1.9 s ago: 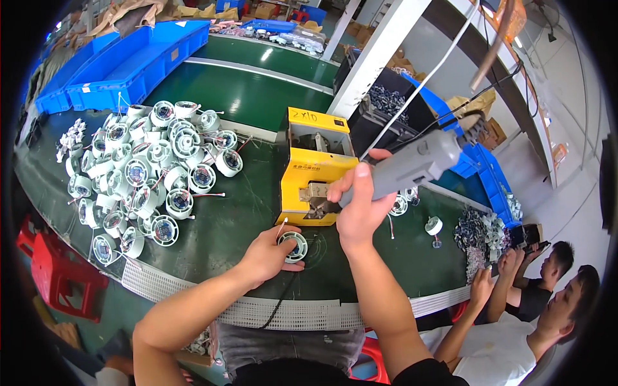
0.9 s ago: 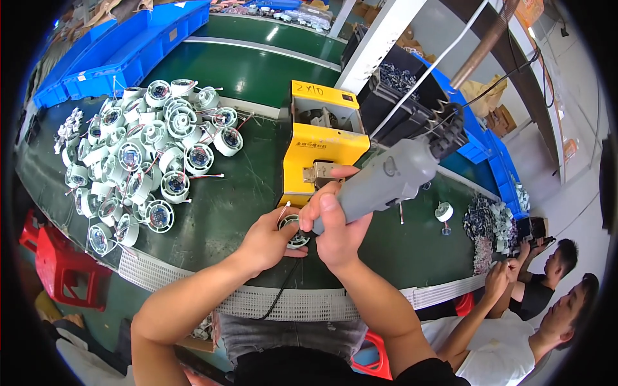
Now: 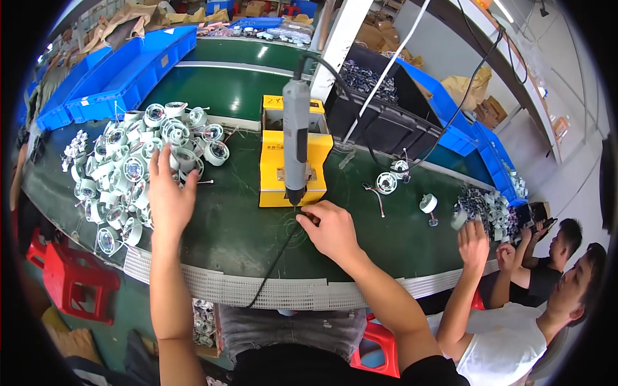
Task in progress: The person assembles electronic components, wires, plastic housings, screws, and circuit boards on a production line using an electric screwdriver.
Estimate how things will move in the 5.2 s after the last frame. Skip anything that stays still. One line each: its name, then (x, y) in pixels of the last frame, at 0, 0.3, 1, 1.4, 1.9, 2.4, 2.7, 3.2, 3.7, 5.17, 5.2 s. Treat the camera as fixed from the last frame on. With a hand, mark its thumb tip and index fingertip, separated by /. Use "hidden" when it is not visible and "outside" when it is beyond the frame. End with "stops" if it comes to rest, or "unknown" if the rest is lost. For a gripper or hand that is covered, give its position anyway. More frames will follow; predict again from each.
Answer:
round white housing with wired circuit board: (244, 193) (233, 179) hidden hidden (220, 178) stops
round white housing with wired circuit board: hidden (423, 205) (423, 205) (418, 200) (406, 206) (403, 212) (400, 217) (401, 221) (336, 205) (336, 218) (337, 220)
left hand: (191, 172)/(169, 143) (237, 190)/(243, 175) (245, 193)/(245, 186) (233, 195)/(237, 192) (217, 109)/(219, 106) (270, 110)/(276, 101) (274, 108)/(278, 100) (276, 209)/(298, 208) (305, 227)/(304, 193) (299, 210)/(314, 206) (299, 211)/(314, 207)
right hand: (302, 218)/(307, 211) (301, 219)/(303, 216) (325, 130)/(327, 121) (396, 196)/(404, 186) (389, 209)/(398, 194) (381, 213)/(388, 199) (371, 219)/(378, 200) (332, 238)/(335, 196) (325, 228)/(318, 212) (325, 244)/(336, 243) (325, 245)/(334, 244)

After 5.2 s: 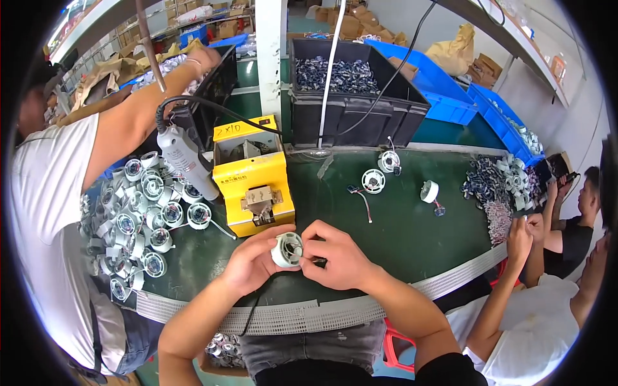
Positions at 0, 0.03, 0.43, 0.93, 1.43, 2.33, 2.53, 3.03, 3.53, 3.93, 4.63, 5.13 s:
grey electric screwdriver: (186, 162) (186, 162) (186, 162) (186, 162) (186, 162) (186, 162) (196, 139) (282, 144) (258, 206) (241, 209) (239, 211) (234, 208)
round white housing with wired circuit board: (287, 249) (288, 250) (288, 257) (283, 240) (291, 242) (250, 258) (256, 256) (263, 258) (259, 257) (259, 258) (260, 256) hidden
left hand: (272, 236)/(292, 227) (272, 237)/(292, 227) (276, 238)/(301, 238) (260, 229)/(275, 219) (275, 244)/(289, 219) (253, 257)/(253, 243) (257, 255)/(263, 242) (259, 255)/(267, 242) (258, 253)/(264, 241) (256, 254)/(264, 241) (260, 252)/(266, 237) (156, 213)/(133, 173)
right hand: (306, 265)/(316, 263) (306, 267)/(315, 265) (308, 266)/(316, 263) (315, 238)/(313, 233) (303, 244)/(302, 234) (198, 191)/(212, 142) (197, 174)/(211, 135) (260, 160)/(275, 142) (250, 221)/(261, 191) (245, 227)/(251, 200) (246, 229)/(254, 207) (361, 190)/(362, 162)

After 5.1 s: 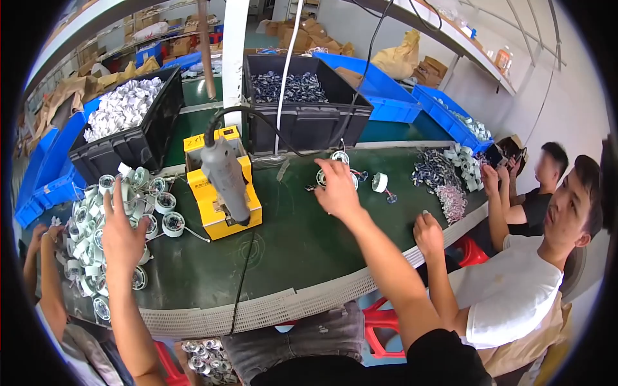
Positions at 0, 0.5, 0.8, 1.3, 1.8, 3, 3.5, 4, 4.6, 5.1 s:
grey electric screwdriver: (226, 179) (226, 179) (226, 179) (226, 179) (226, 179) (226, 179) (226, 179) (212, 129) (249, 153) (250, 190)
round white housing with wired circuit board: (325, 179) (264, 241) (252, 257) (255, 254) (257, 256) (259, 249) (244, 253) stops
left hand: (138, 220)/(116, 180) (268, 258)/(254, 221) (254, 268)/(246, 239) (242, 243)/(259, 237) (242, 239)/(263, 237) (249, 247)/(260, 223) (245, 250)/(246, 236) (241, 248)/(245, 236) (240, 246)/(244, 239) (239, 243)/(244, 238)
right hand: (321, 186)/(320, 161) (262, 252)/(256, 232) (273, 235)/(268, 211) (277, 249)/(277, 254) (271, 264)/(281, 263) (264, 257)/(268, 247) (232, 210)/(239, 190) (211, 144)/(235, 111) (230, 174)/(243, 153) (222, 218)/(235, 187)

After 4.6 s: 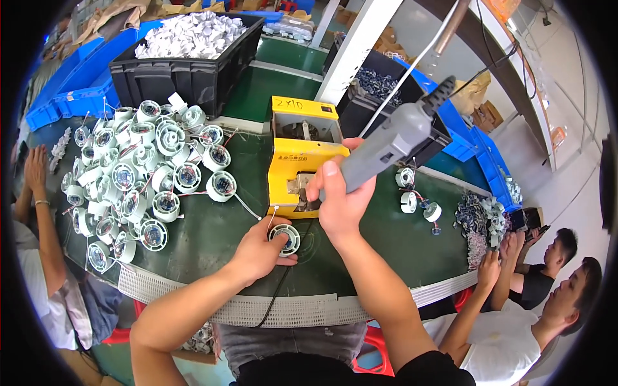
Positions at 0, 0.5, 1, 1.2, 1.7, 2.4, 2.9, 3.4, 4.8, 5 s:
grey electric screwdriver: (379, 152) (356, 191) (346, 196) (322, 193) (280, 104) stops
round white housing with wired circuit board: (284, 239) (283, 241) (277, 240) (240, 227) (231, 222) (215, 213) stops
round white housing with wired circuit board: (408, 202) (408, 202) (408, 202) (408, 202) (398, 202) (327, 250) (323, 251) (311, 241) (325, 238) (327, 235)
left hand: (285, 235)/(289, 226) (286, 232)/(291, 226) (282, 231)/(287, 221) (242, 230)/(252, 217) (200, 193)/(189, 169) (328, 265)/(339, 232) (315, 228)/(333, 230) (297, 214)/(316, 225) (309, 235)/(325, 214) (308, 232)/(322, 216)
right hand: (328, 161)/(344, 141) (300, 208)/(320, 175) (286, 220)/(305, 191) (309, 235)/(316, 186) (391, 206)/(404, 198) (343, 236)/(337, 232) (345, 244)/(342, 249) (323, 254)/(328, 254) (329, 240)/(328, 226) (332, 239)/(331, 230)

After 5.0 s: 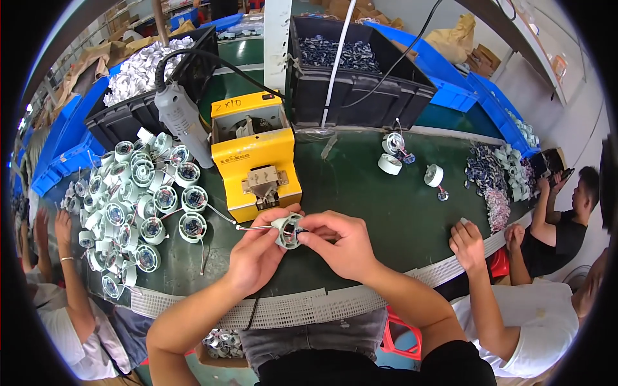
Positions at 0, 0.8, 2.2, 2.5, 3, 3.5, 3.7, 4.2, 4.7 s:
grey electric screwdriver: (183, 124) (183, 124) (307, 118) (307, 147) (289, 176) (280, 177) (245, 179) (180, 122) (180, 122)
round white housing with wired circuit board: (289, 231) (292, 234) (261, 239) (260, 238) (258, 239) (252, 242) (208, 226) (204, 227) (201, 228)
round white housing with wired circuit board: (434, 176) (434, 176) (434, 176) (434, 176) (434, 176) (434, 176) (434, 176) (416, 164) (275, 237)
left hand: (274, 229)/(287, 210) (286, 241)/(285, 202) (267, 233)/(270, 226) (265, 232)/(273, 224) (265, 230)/(271, 226) (257, 233)/(263, 217) (206, 226)/(213, 211) (212, 244)/(210, 241) (276, 252)/(281, 209)
right hand: (303, 232)/(301, 223) (297, 234)/(303, 227) (266, 134)/(287, 118) (264, 168)/(284, 140) (251, 203)/(264, 171) (237, 213)/(251, 184) (274, 233)/(287, 166) (409, 171)/(423, 165) (307, 219)/(304, 200)

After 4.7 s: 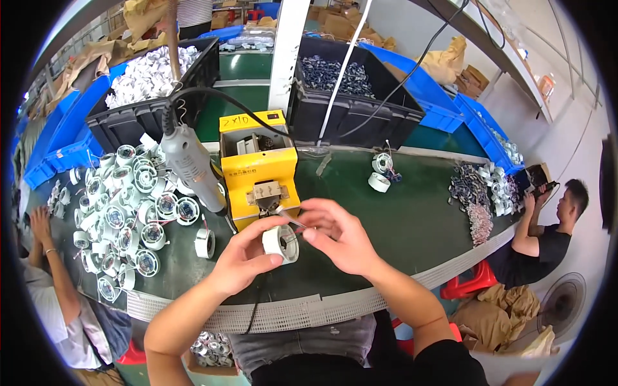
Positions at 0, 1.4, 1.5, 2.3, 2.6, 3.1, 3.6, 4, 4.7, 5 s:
grey electric screwdriver: (194, 168) (194, 168) (194, 168) (194, 168) (194, 168) (194, 168) (336, 128) (332, 143) (319, 183) (307, 182)
round white housing with wired circuit board: (281, 244) (283, 247) (283, 252) (282, 244) (289, 244) (271, 253) (267, 244) stops
left hand: (280, 258)/(285, 219) (268, 231)/(288, 229) (273, 236)/(290, 232) (266, 240)/(283, 219) (278, 246)/(289, 218) (278, 250)/(278, 231) (270, 238)/(275, 231) (268, 239)/(273, 231) stops
right hand: (309, 229)/(306, 212) (302, 260)/(311, 261) (299, 261)/(309, 262) (292, 249)/(289, 238) (294, 247)/(297, 235) (239, 205)/(261, 168) (283, 142)/(298, 116) (272, 163)/(287, 142) (258, 214)/(275, 181) (255, 217)/(266, 191)

